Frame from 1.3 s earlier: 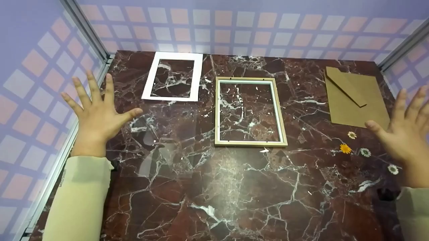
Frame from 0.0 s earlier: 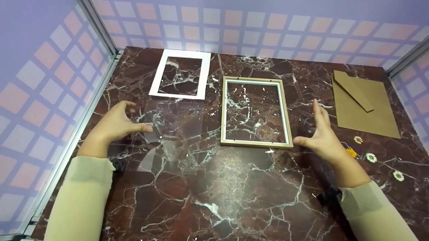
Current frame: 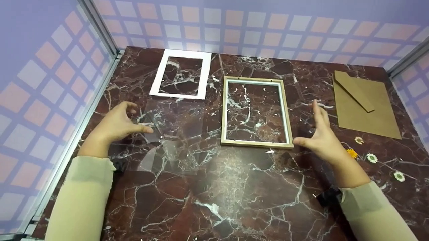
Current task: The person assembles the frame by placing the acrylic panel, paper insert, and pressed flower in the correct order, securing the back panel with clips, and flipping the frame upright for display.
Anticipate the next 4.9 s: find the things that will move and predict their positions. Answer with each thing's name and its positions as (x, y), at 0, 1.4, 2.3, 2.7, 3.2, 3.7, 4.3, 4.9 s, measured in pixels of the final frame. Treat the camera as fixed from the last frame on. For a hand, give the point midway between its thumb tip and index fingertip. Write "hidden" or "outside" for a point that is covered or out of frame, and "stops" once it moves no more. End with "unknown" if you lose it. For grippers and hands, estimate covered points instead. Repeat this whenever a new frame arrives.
clear acrylic panel: (172, 135) (171, 134) (171, 134) (167, 138) (179, 126) (215, 113) (238, 110) (253, 110)
left hand: (143, 114) (147, 138) (144, 138) (134, 128) (148, 115) (183, 109) (207, 103) (223, 103)
right hand: (299, 117) (283, 129) stops

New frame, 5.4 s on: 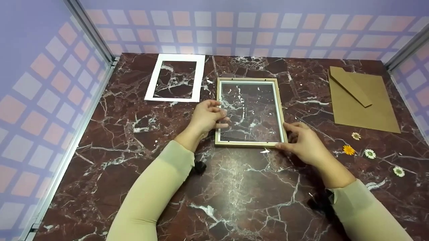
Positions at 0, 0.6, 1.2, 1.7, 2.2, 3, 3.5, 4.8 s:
left hand: (222, 106) (221, 107) (221, 109) (221, 108) (200, 95) (153, 83) (148, 89) (147, 90)
right hand: (278, 131) (278, 131) (278, 131) (278, 131) (278, 131) (277, 130) (274, 122) (274, 121)

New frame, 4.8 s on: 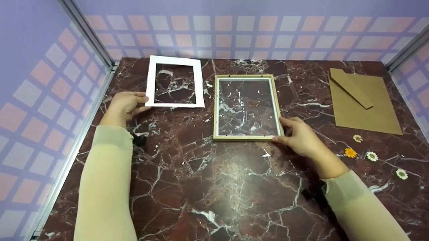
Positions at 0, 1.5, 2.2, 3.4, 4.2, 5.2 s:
white paper mat insert: (175, 82) (239, 100) (246, 103) (245, 108) stops
left hand: (147, 94) (208, 110) (216, 113) (215, 117) (217, 108) (217, 119)

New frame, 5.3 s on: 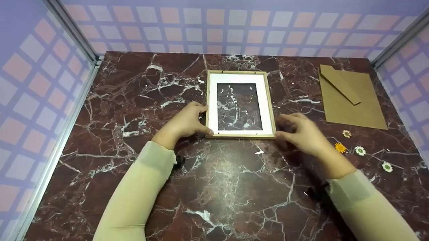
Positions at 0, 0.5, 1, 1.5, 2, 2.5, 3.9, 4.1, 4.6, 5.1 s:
white pressed daisy: (387, 167) (387, 167) (387, 167) (387, 167) (388, 168) (387, 167) (379, 148) (364, 138) (319, 120) (282, 110)
right hand: (275, 121) (352, 122) (391, 143) (386, 157) (387, 161) (387, 163) (373, 146) (359, 135) (317, 117) (280, 107)

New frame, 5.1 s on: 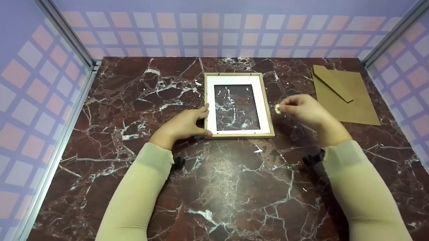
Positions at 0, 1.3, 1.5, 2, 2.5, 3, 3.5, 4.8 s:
white pressed daisy: (278, 109) (245, 92) (245, 94) (246, 99) stops
right hand: (277, 106) (245, 89) (245, 90) (245, 95) (248, 93) (277, 94) (332, 100) (359, 137)

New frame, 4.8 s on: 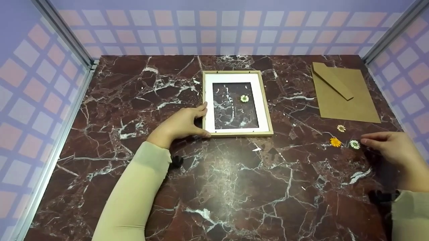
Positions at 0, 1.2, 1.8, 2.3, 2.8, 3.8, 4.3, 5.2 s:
white pressed daisy: (355, 144) (355, 143) (352, 139) (341, 126) (315, 115) (254, 106) (243, 112) (242, 115)
right hand: (359, 135) (357, 139) (353, 135) (340, 125) (314, 113) (255, 104) (243, 109) (243, 110)

